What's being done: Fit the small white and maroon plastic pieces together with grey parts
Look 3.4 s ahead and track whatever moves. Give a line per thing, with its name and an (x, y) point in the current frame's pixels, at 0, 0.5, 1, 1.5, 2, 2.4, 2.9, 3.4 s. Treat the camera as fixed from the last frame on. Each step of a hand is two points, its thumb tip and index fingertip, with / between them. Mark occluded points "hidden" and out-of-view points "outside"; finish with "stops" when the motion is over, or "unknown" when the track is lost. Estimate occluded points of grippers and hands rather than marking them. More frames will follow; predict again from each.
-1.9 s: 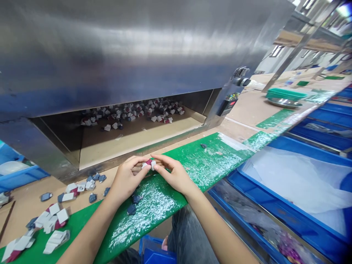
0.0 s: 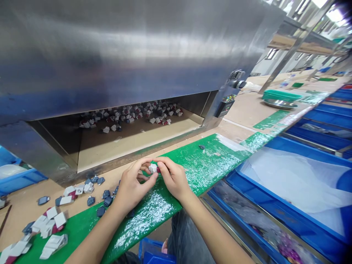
small white and maroon plastic piece: (154, 168) (159, 184) (155, 189) (156, 184) (154, 171) (154, 169) (151, 166) (149, 164)
left hand: (156, 173)/(154, 160) (161, 187)/(165, 178) (163, 194)/(163, 181) (156, 186)/(160, 181) (151, 174)/(157, 165) (149, 171)/(155, 167) (148, 170)/(152, 163) (150, 169)/(150, 157)
right hand: (159, 162)/(151, 160) (166, 152)/(158, 154) (155, 161)/(152, 166) (156, 160)/(153, 168) (155, 162)/(152, 169) (155, 165)/(150, 169) (155, 164)/(151, 168) (155, 164)/(154, 171)

